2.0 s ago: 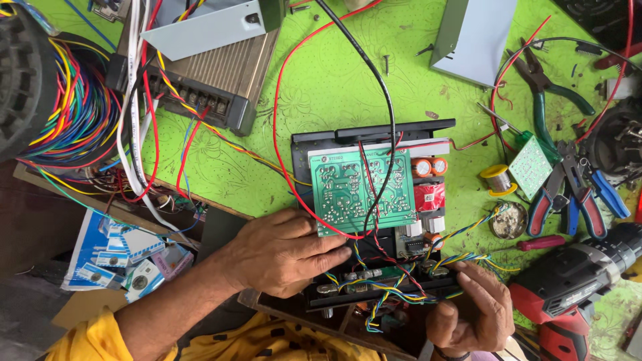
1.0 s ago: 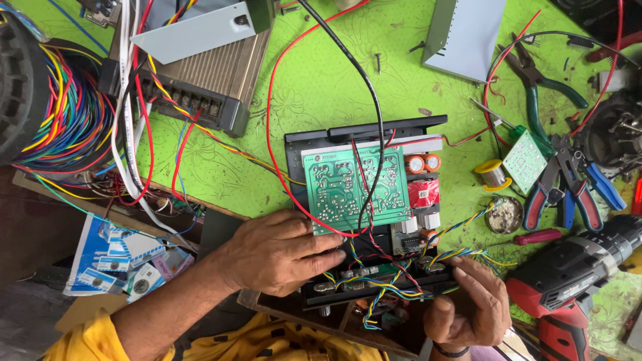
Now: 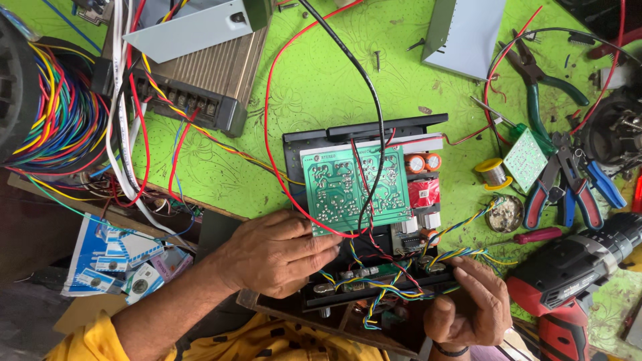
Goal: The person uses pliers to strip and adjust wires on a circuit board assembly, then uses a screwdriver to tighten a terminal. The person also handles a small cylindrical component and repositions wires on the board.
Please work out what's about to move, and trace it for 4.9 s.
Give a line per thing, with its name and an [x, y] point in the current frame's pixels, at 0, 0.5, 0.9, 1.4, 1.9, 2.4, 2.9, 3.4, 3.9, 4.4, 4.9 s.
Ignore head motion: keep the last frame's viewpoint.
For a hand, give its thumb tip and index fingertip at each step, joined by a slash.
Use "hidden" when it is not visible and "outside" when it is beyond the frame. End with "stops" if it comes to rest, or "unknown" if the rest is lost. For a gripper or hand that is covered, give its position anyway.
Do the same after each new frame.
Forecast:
left hand: [309, 269]/[330, 251] [310, 263]/[329, 250] [312, 267]/[339, 248] [313, 267]/[341, 246] [314, 266]/[343, 246] [313, 270]/[339, 248] [314, 267]/[339, 248] [314, 267]/[342, 246] [314, 265]/[333, 250] [309, 263]/[325, 250] [306, 236]/[326, 221]
right hand: [446, 292]/[464, 268] [446, 294]/[464, 268] [445, 293]/[464, 268] [446, 290]/[464, 266] [445, 291]/[464, 267] [446, 292]/[463, 267] [446, 292]/[464, 266] [445, 292]/[464, 268] [445, 293]/[463, 267] [445, 292]/[463, 267] [445, 270]/[456, 233]

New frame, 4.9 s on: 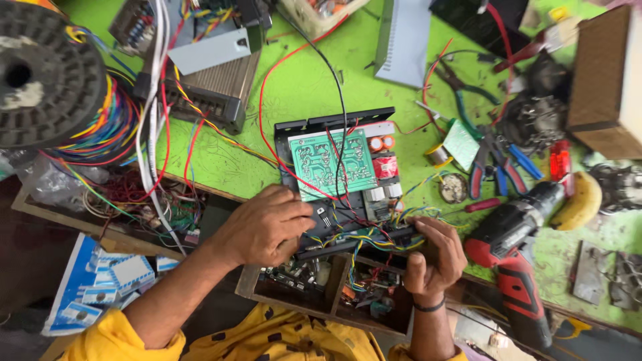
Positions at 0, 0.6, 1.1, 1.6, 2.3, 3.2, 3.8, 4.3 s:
left hand: [294, 240]/[312, 223] [319, 209]/[315, 199] [326, 217]/[322, 203] [323, 220]/[321, 204] [323, 219]/[319, 208] stops

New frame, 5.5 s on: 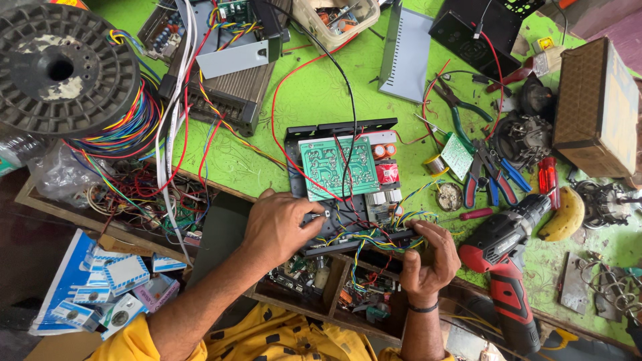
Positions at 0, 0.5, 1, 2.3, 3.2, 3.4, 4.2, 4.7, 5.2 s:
small black three-pin transistor: [325, 214] [325, 215] [304, 209] [354, 147] [370, 135] [371, 134] [377, 139] [375, 139] hidden
left hand: [325, 223]/[318, 214] [325, 223]/[318, 214] [302, 214]/[301, 202] [354, 154]/[350, 148] [378, 147]/[377, 136] [380, 146]/[380, 136] [382, 151]/[384, 142] stops
right hand: [408, 247]/[419, 225] [408, 248]/[419, 226] [381, 238]/[403, 216] [391, 240]/[395, 235] [441, 215]/[451, 208] [432, 163]/[443, 150] [417, 140]/[421, 128] [414, 123]/[419, 118] [446, 128]/[436, 132]

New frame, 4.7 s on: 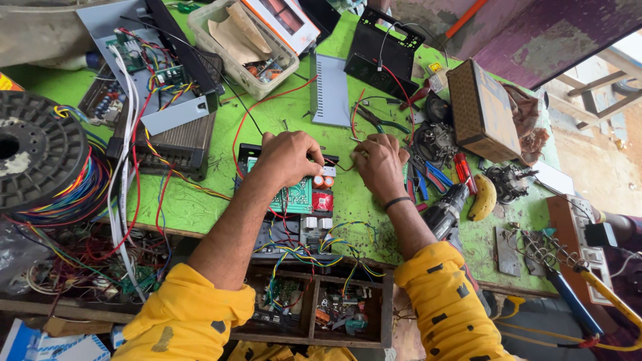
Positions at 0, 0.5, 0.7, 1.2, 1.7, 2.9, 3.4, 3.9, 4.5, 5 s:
small metal screw: hidden [367, 151] [367, 165] [374, 170] [369, 171] [327, 161] [326, 161] [324, 161] hidden hidden
left hand: [326, 174]/[325, 167] [326, 175]/[324, 169] [326, 174]/[324, 169] [325, 175]/[323, 169] [326, 174]/[324, 168] [327, 172]/[325, 165] [328, 171]/[325, 167] [327, 173]/[325, 167] [323, 174]/[322, 169] [316, 209]/[313, 206]
right hand: [348, 146]/[351, 141] [373, 146]/[366, 151] [377, 162]/[374, 165] [383, 171]/[377, 172] [378, 169]/[371, 168] [329, 169]/[331, 163] [332, 170]/[332, 164] [329, 170]/[330, 164] [403, 162]/[400, 156] [439, 151]/[459, 144]

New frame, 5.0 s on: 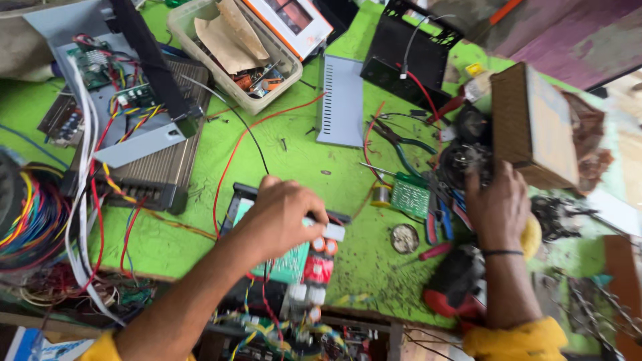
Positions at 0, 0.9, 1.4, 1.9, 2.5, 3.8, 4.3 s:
small black three-pin transistor: hidden [318, 252] [308, 245] [298, 241] [297, 240] [305, 238] [307, 238]
left hand: [322, 231]/[320, 226] [319, 260]/[317, 259] [313, 256]/[315, 245] [297, 251]/[296, 243] [298, 250]/[297, 242] [309, 247]/[307, 237] [312, 247]/[309, 238]
right hand: [473, 165]/[497, 158] [462, 188]/[501, 152] [439, 193]/[472, 151] [482, 186]/[476, 175] [448, 188]/[464, 171] [443, 185]/[452, 172] [449, 172]/[453, 170]

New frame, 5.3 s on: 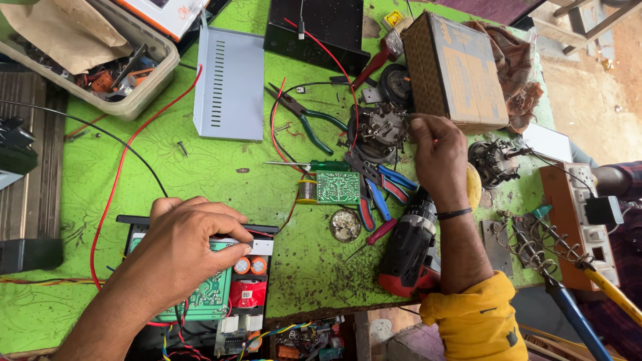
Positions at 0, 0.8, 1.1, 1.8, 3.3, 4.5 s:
right hand: [416, 122]/[415, 122] [393, 131]/[406, 98] [394, 135]/[393, 126] [409, 138]/[401, 125] [415, 123]/[415, 117] [393, 140]/[403, 134]

